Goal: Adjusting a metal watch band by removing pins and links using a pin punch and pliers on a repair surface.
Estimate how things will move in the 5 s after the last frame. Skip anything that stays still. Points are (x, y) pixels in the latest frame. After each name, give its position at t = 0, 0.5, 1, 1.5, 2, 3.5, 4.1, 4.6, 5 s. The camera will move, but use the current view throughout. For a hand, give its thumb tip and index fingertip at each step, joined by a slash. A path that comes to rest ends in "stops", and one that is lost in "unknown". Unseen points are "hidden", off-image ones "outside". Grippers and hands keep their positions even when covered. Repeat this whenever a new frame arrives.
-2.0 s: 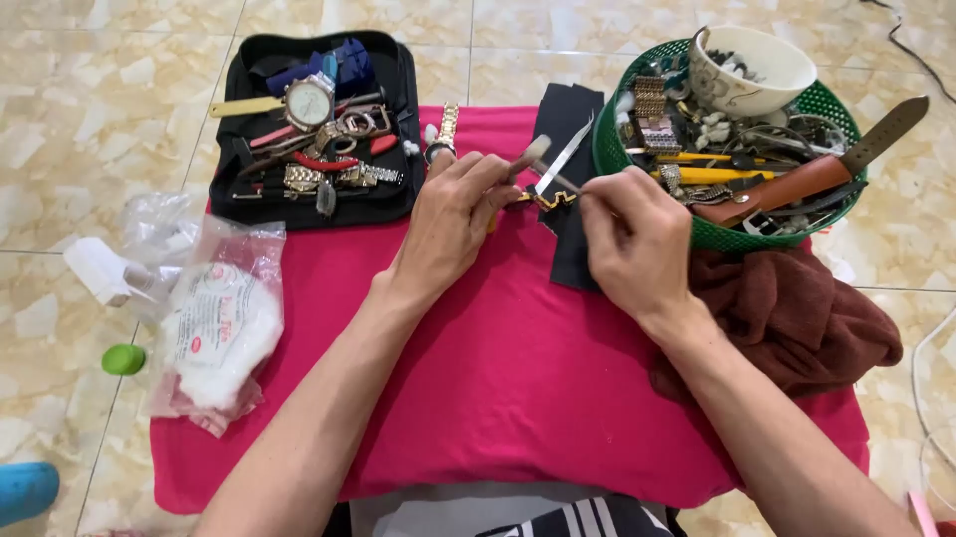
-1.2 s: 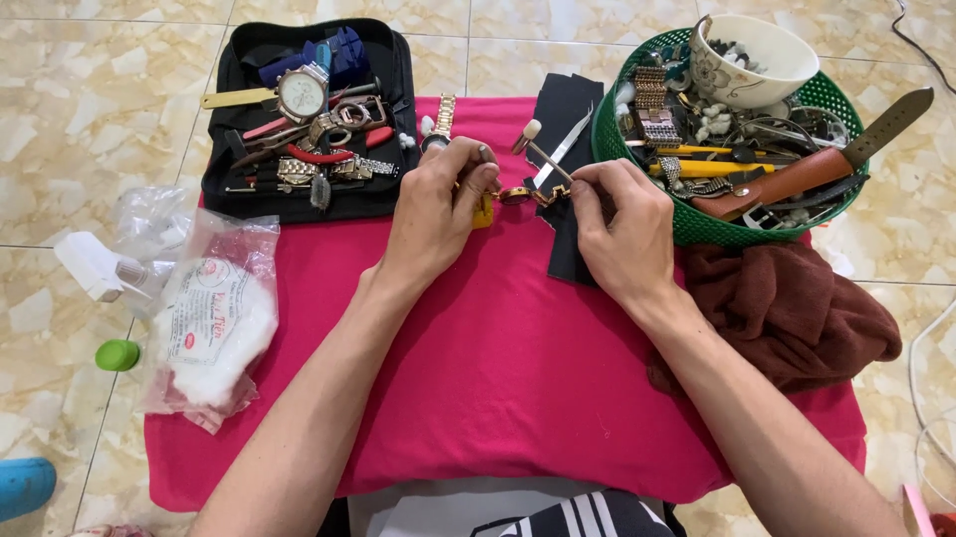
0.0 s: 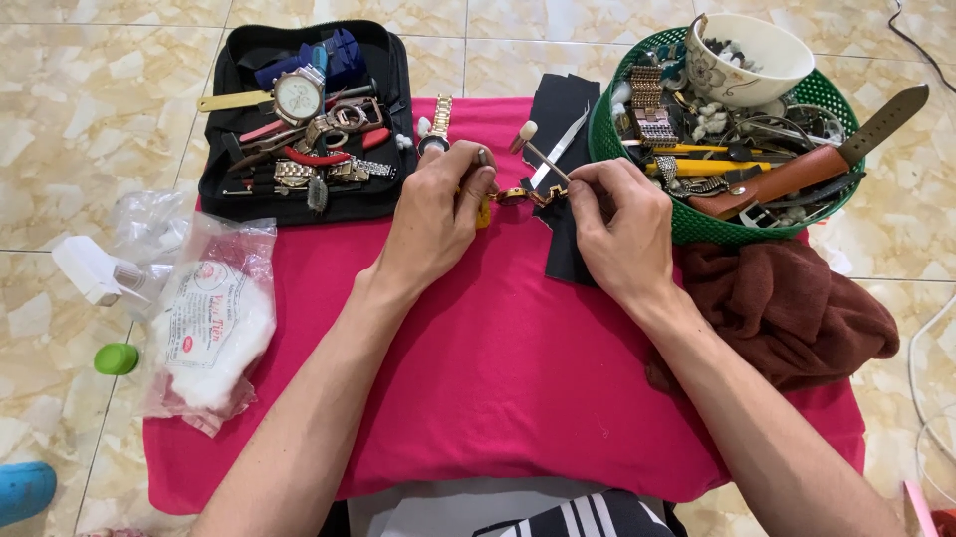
small white-tipped hammer: (548, 163) (546, 164) (548, 162) (554, 158) (551, 169) (563, 163) (558, 176) (562, 172) (550, 183)
metal pin punch: (484, 158) (488, 161) (501, 171) stops
left hand: (487, 168)/(491, 176) (492, 176)/(493, 181) (505, 181)/(506, 179) stops
right hand: (577, 181)/(570, 179) (575, 183)/(567, 179) (576, 190)/(567, 181) (590, 184)/(580, 181) (589, 185)/(578, 187) (599, 185)/(587, 188) (591, 192)/(584, 199) (596, 192)/(588, 197) (583, 195)/(581, 205)

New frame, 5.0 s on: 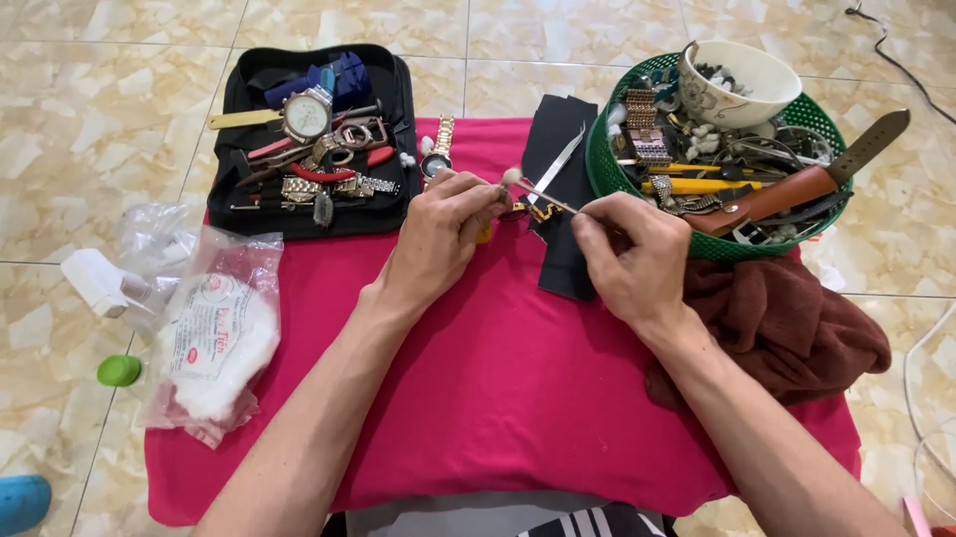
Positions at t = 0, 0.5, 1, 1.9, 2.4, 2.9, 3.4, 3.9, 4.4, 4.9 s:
small white-tipped hammer: (550, 200) (553, 192) (561, 192) (573, 185) (577, 185) (577, 186) (565, 193) (547, 183) stops
right hand: (581, 212)/(579, 222) (587, 210)/(585, 218) (592, 211)/(590, 217) (609, 207)/(607, 220) (610, 208)/(608, 225) (610, 207)/(608, 227) (595, 214)/(594, 232) (578, 208)/(582, 213) stops

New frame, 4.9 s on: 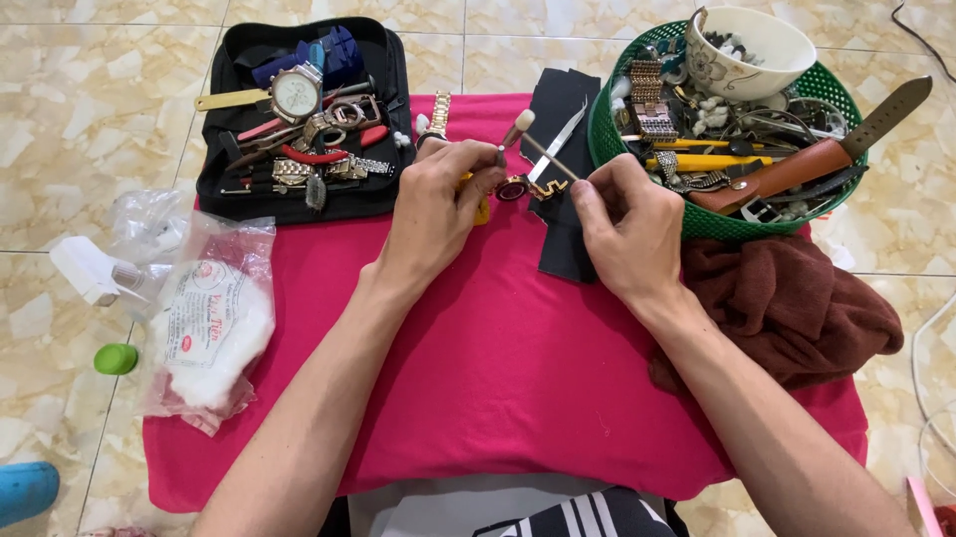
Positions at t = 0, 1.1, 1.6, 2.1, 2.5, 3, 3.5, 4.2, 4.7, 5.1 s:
left hand: (500, 168)/(504, 162) (500, 172)/(508, 164) (499, 173)/(509, 165) (500, 175)/(509, 168) (500, 175)/(511, 169) (505, 182)/(507, 166) (511, 173)/(522, 149) (499, 159)/(513, 144) (503, 161)/(507, 147) (507, 171)/(510, 161)
right hand: (581, 183)/(586, 189) (595, 179)/(586, 184) (590, 184)/(582, 187) (585, 185)/(579, 190) (594, 186)/(586, 189) (600, 179)/(594, 181) (581, 184)/(577, 182) (573, 192)/(568, 192) (572, 192)/(567, 194) (590, 181)/(582, 182)

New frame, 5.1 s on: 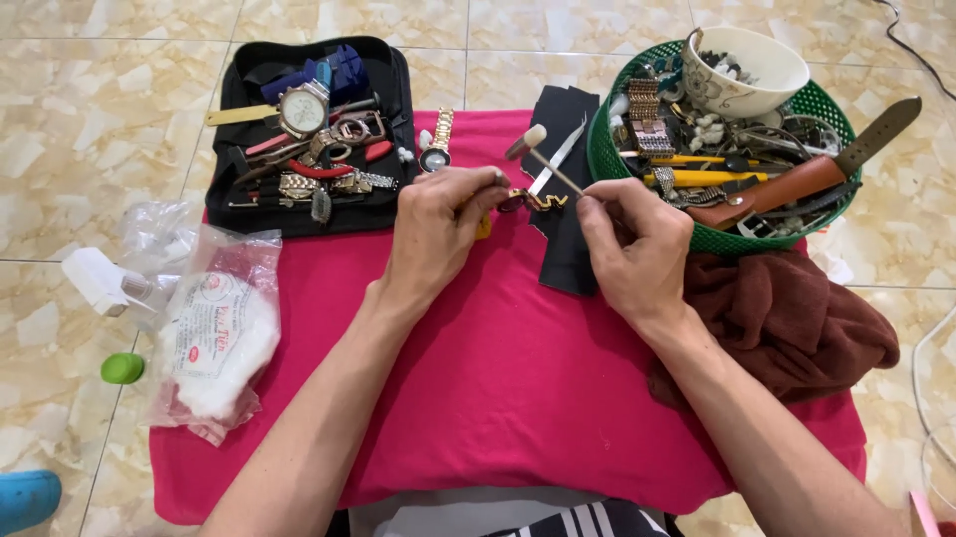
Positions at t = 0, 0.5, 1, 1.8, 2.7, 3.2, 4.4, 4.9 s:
small white-tipped hammer: (557, 172) (552, 177) (545, 181) (581, 167) (567, 177) (554, 169) (548, 170) (551, 157)
metal pin punch: (500, 179) (499, 180) (497, 182) (498, 186) (497, 187) (495, 179) (485, 164) (479, 161)
left hand: (508, 188)/(511, 179) (503, 189)/(509, 175) (504, 188)/(510, 175) (505, 192)/(508, 182) (501, 196)/(509, 187) (493, 192)/(509, 185) (485, 175)/(498, 160) (478, 171)/(494, 153)
right hand: (588, 199)/(581, 199) (589, 198)/(578, 203) (579, 201)/(573, 208) (611, 194)/(602, 197) (596, 200)/(588, 209) (584, 198)/(583, 200) (584, 203)/(570, 184) (592, 209)/(567, 182)

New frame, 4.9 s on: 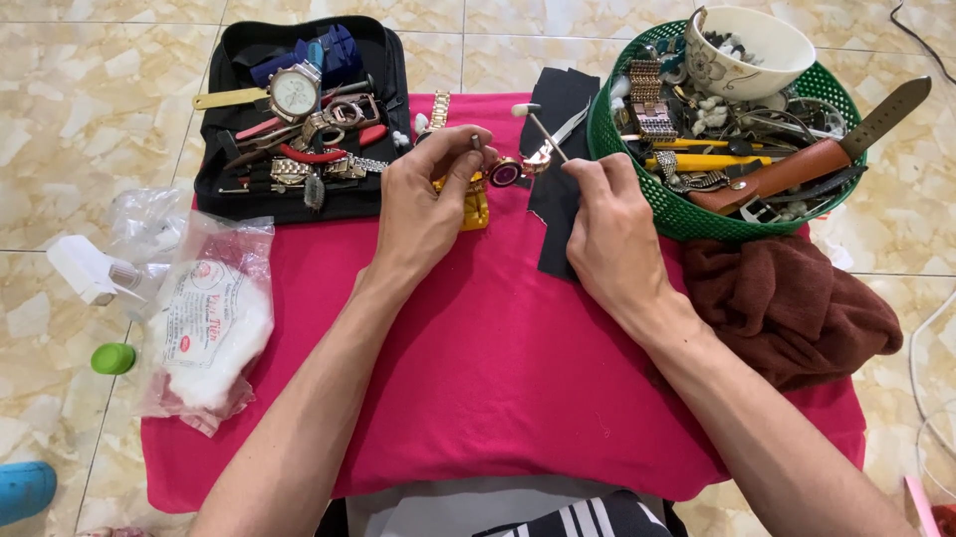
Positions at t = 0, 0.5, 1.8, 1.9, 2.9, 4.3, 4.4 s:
small white-tipped hammer: (551, 140) (551, 170) (517, 134) (517, 134) (517, 134) (533, 146) (538, 142)
left hand: (476, 154)/(492, 136) (468, 147)/(482, 126) (479, 177)/(489, 167) (477, 177)/(488, 169) (483, 163)/(497, 145) (490, 167)/(499, 161) (490, 167)/(499, 161)
right hand: (593, 194)/(568, 166) (560, 189)/(557, 153) (509, 173)/(514, 166) (509, 176)/(513, 167) (505, 181)/(504, 168) (575, 165)/(557, 153) (577, 160)/(565, 146)

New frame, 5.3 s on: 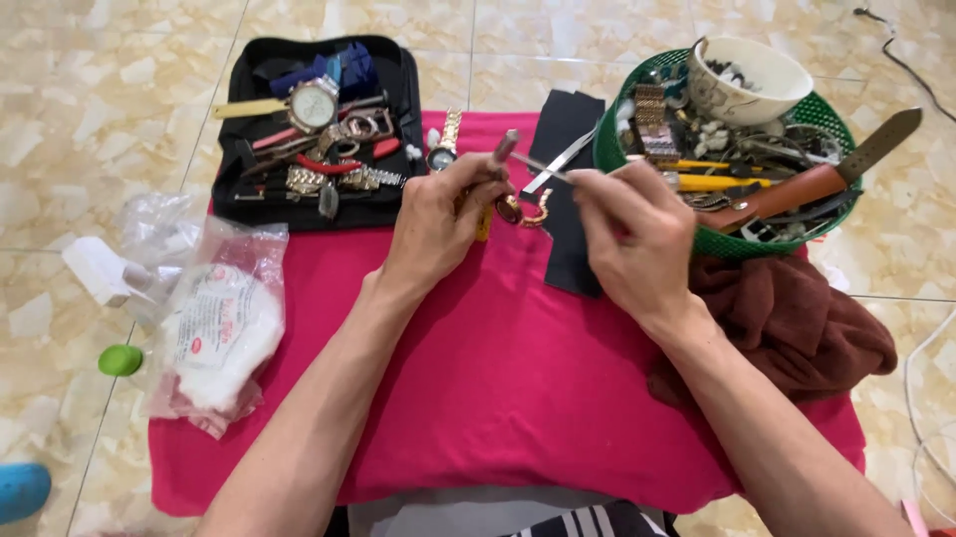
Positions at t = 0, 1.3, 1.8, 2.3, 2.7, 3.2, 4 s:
small white-tipped hammer: (541, 167) (580, 140) (568, 145) (545, 157) (574, 140) (569, 146) (545, 157)
right hand: (580, 183)/(565, 176) (617, 169)/(603, 154) (609, 174)/(594, 163) (590, 183)/(574, 173) (616, 169)/(599, 155) (611, 177)/(595, 164) (586, 184)/(572, 174)

